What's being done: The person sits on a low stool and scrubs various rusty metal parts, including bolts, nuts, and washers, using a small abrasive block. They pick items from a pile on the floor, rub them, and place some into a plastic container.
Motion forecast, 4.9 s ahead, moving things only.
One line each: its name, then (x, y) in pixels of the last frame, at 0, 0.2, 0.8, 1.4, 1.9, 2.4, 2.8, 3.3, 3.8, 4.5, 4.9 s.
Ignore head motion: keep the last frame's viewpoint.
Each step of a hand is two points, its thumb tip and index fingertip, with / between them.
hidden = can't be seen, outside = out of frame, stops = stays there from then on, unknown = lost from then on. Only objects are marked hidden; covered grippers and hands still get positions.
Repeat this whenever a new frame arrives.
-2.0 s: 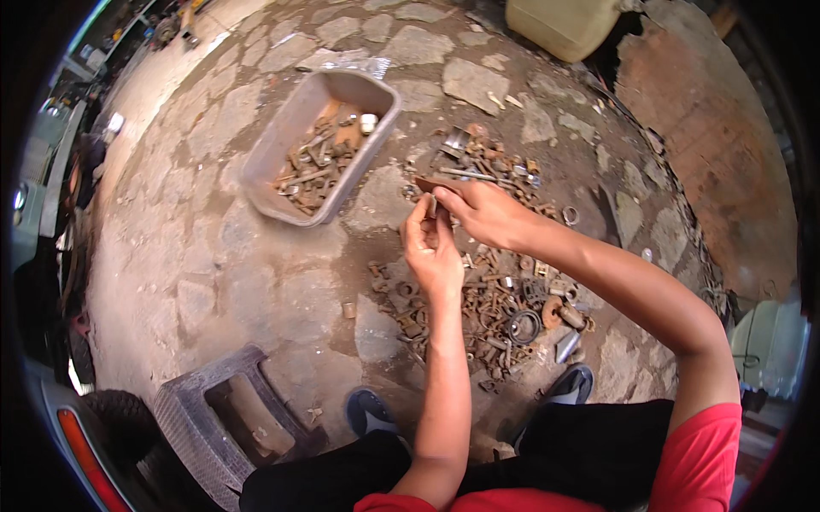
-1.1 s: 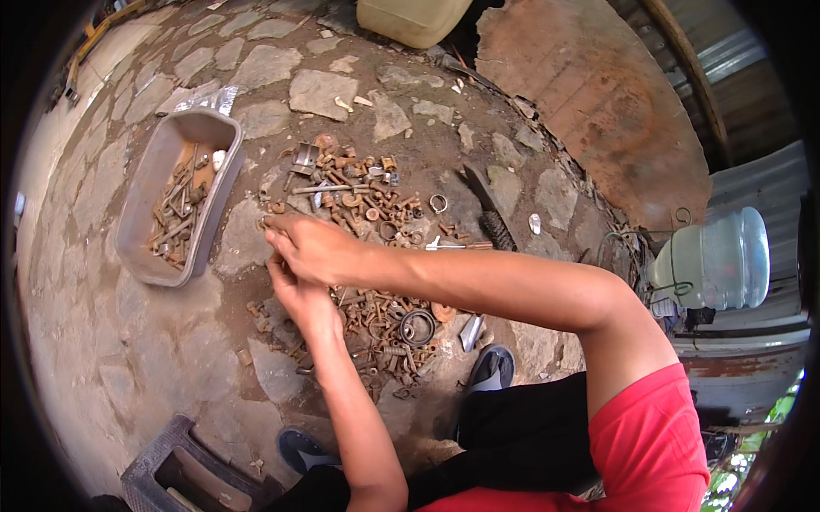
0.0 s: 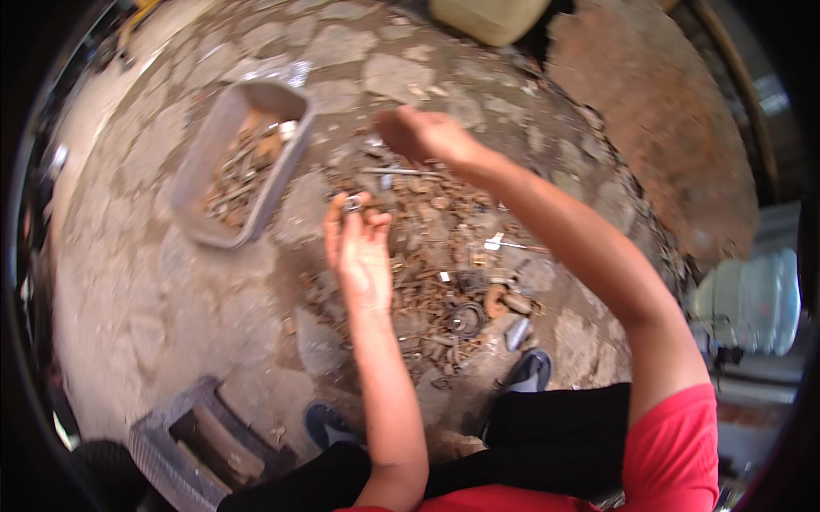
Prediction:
reddish-brown sandpaper piece: (397, 132) (403, 149) (446, 188) (447, 188) (464, 183) (463, 178) (463, 181) (458, 192) (381, 206) (401, 213) (419, 229)
shiny metal socket: (351, 204) (340, 209) (383, 225) (371, 238) hidden hidden hidden hidden hidden hidden hidden
small rusty fastener: hidden hidden hidden hidden hidden hidden hidden (422, 233) (394, 219) (388, 219) (396, 215)
left hand: (348, 215)/(341, 194) (332, 224)/(334, 193) (363, 212)/(388, 215) (347, 231)/(374, 219) (330, 170)/(338, 165) (417, 244)/(411, 227) (432, 264)/(427, 245) (422, 240)/(419, 232) (400, 214)/(397, 212) (389, 223)/(378, 215) (395, 224)/(391, 216)
right hand: (394, 114)/(379, 131) (405, 122)/(404, 143) (438, 190)/(451, 189) (443, 188)/(458, 189) (453, 184)/(471, 185) (461, 181)/(476, 182) (461, 183)/(474, 185) (453, 190)/(465, 193) (389, 211)/(392, 210) (405, 217)/(400, 218) (416, 220)/(407, 213)

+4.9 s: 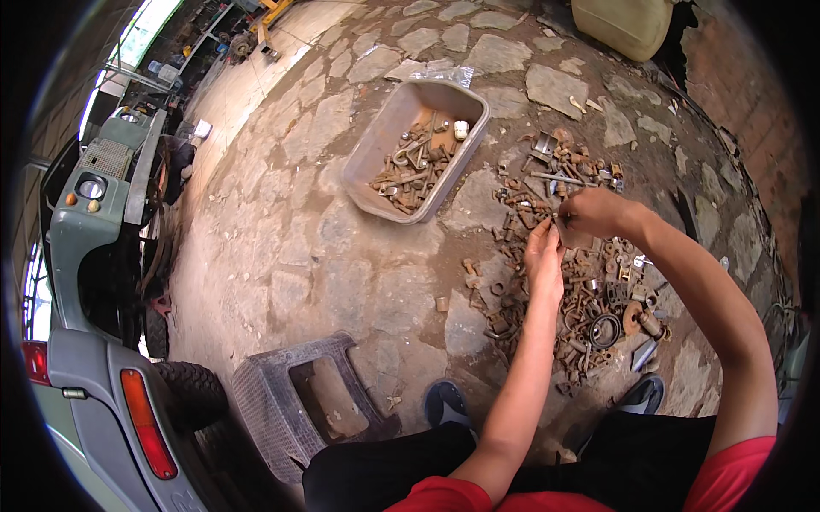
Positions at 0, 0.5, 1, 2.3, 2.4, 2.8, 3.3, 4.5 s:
reddish-brown sandpaper piece: (574, 234) (572, 229) (567, 216) (571, 229) (577, 225) (581, 230) (574, 237) (567, 233)

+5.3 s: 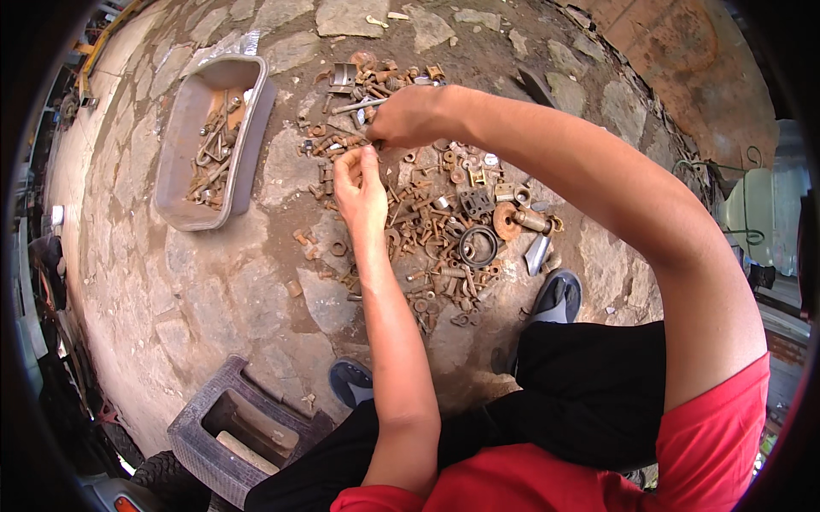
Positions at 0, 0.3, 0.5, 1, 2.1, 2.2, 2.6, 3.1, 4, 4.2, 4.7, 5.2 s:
reddish-brown sandpaper piece: (387, 150) (395, 157) (392, 164) (397, 156) (409, 154) (413, 155) (407, 152) (405, 144) (375, 157) (379, 153) (378, 161) (396, 149)
small rusty fastener: (368, 145) (373, 152) (368, 153) (372, 148) (388, 149) (390, 149) (382, 150) (388, 150) (350, 154) (361, 153) (356, 159) (378, 148)
left hand: (361, 150)/(365, 157) (370, 158)/(367, 153) (366, 152)/(367, 157) (381, 152)/(380, 157) (392, 157)/(379, 152) (395, 159)/(381, 151) (389, 157)/(381, 159) (390, 157)/(379, 158) (349, 157)/(358, 162) (363, 160)/(353, 156) (355, 163)/(362, 166) (360, 158)/(370, 158)
right hand: (385, 150)/(390, 139) (389, 157)/(393, 145) (388, 163)/(389, 150) (396, 157)/(395, 142) (403, 155)/(402, 143) (405, 155)/(403, 145) (400, 154)/(397, 143) (401, 147)/(399, 136) (377, 160)/(374, 148) (377, 155)/(374, 143) (381, 162)/(381, 151) (386, 163)/(395, 144)

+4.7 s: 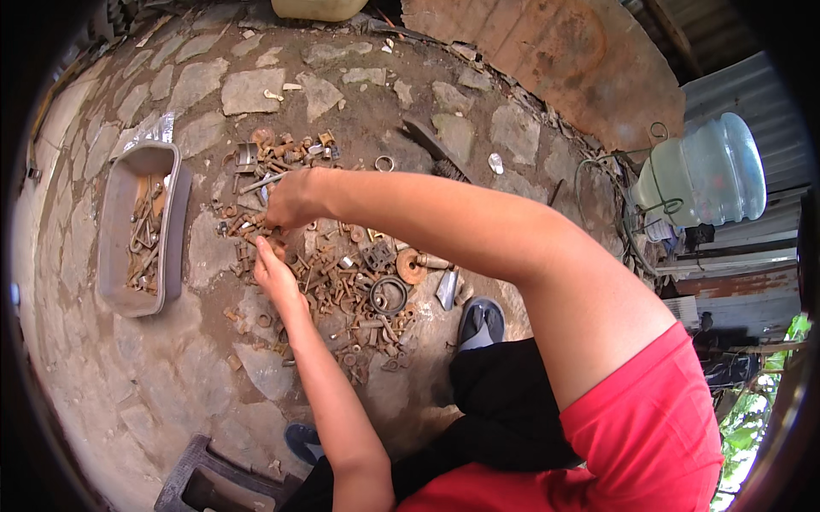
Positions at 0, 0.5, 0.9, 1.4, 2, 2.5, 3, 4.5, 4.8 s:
reddish-brown sandpaper piece: (283, 233) (298, 218) (301, 222) (301, 225) (363, 145) (334, 165) (340, 169) (241, 215) (242, 217)
small rusty fastener: (265, 234) (282, 221) (279, 224) (275, 228) hidden hidden hidden hidden hidden
left hand: (265, 237)/(272, 240) (266, 233)/(277, 231) (275, 229)/(291, 234) (266, 231)/(290, 239) (162, 256)/(177, 242) (268, 254)/(256, 242) (279, 248)/(265, 235) (258, 227)/(249, 226) (260, 227)/(255, 229)
right hand: (286, 234)/(285, 223) (290, 234)/(296, 214) (293, 229)/(292, 213) (296, 228)/(293, 216) (358, 140)/(363, 137) (332, 159)/(326, 157) (333, 167)/(313, 162) (231, 219)/(244, 225) (224, 221)/(255, 233)

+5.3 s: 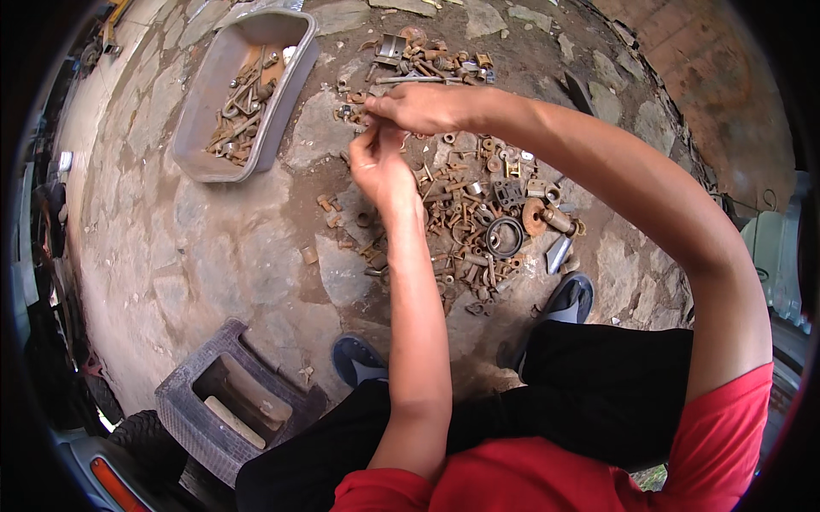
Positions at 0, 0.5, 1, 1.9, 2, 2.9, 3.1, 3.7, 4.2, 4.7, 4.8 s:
reddish-brown sandpaper piece: (379, 115) (393, 45) (264, 44) (232, 59) (199, 98) (449, 186) (454, 227) stops
rusty bolt with round head: (381, 128) (378, 82) (292, 97) (271, 97) (232, 132) (321, 51) (373, 164) (379, 178) (411, 177) (424, 174) (428, 177)
rusty hex nut: hidden hidden hidden hidden hidden hidden hidden (440, 146) (443, 174) (463, 153) (472, 153)
left hand: (389, 115)/(383, 118) (378, 97)/(369, 84) (296, 117)/(277, 89) (280, 98)/(236, 93) (262, 100)/(235, 100) (320, 45)/(310, 49) (370, 160)/(371, 154) (382, 187)/(386, 176) (405, 195)/(410, 163) (418, 200)/(409, 154) (426, 209)/(415, 164)
right hand: (356, 101)/(376, 117) (382, 7)/(386, 34) outside/(278, 25) (250, 20)/(237, 57) (261, 54)/(243, 68) (469, 172)/(452, 170) (463, 168)/(459, 147) (449, 157)/(443, 139) (449, 202)/(430, 150) (461, 183)/(450, 133) (467, 187)/(456, 137)

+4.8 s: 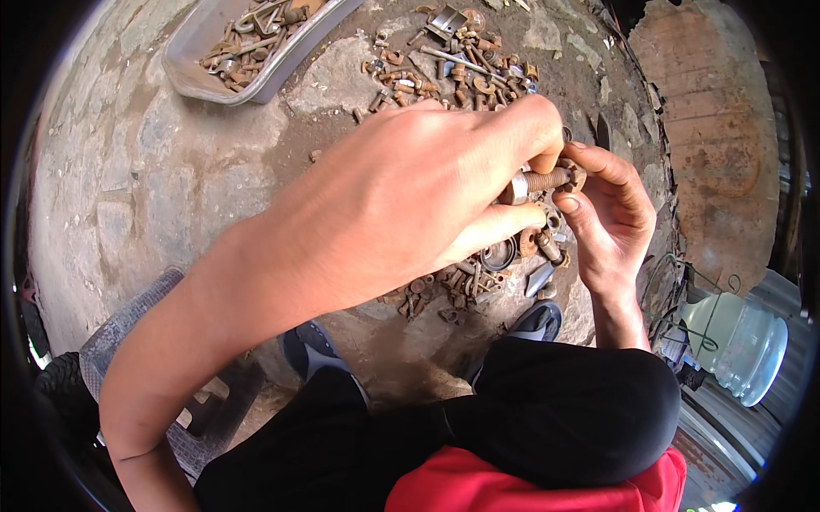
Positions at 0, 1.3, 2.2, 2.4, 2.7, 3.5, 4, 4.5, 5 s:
rusty bolt with round head: (532, 184) (487, 209) (521, 206) (527, 212) (526, 226) (528, 223) (531, 225) (527, 225) (518, 209)
rusty hex nut: (571, 177) (516, 225) (551, 210) (565, 217) (566, 223) (557, 220) (560, 223) (550, 221) (549, 215)
left hand: (512, 218)/(525, 164) (487, 201)/(480, 230) (509, 239)/(529, 197) (517, 242)/(532, 205) (510, 244)/(527, 217) (503, 250)/(525, 203) (500, 250)/(532, 200) (500, 258)/(546, 183) (502, 233)/(533, 168)
right hand: (550, 207)/(562, 153) (525, 231)/(514, 201) (525, 234)/(548, 188) (530, 242)/(559, 196) (530, 255)/(554, 193) (539, 240)/(535, 204) (531, 258)/(539, 210) (524, 253)/(525, 209) (519, 241)/(534, 187)

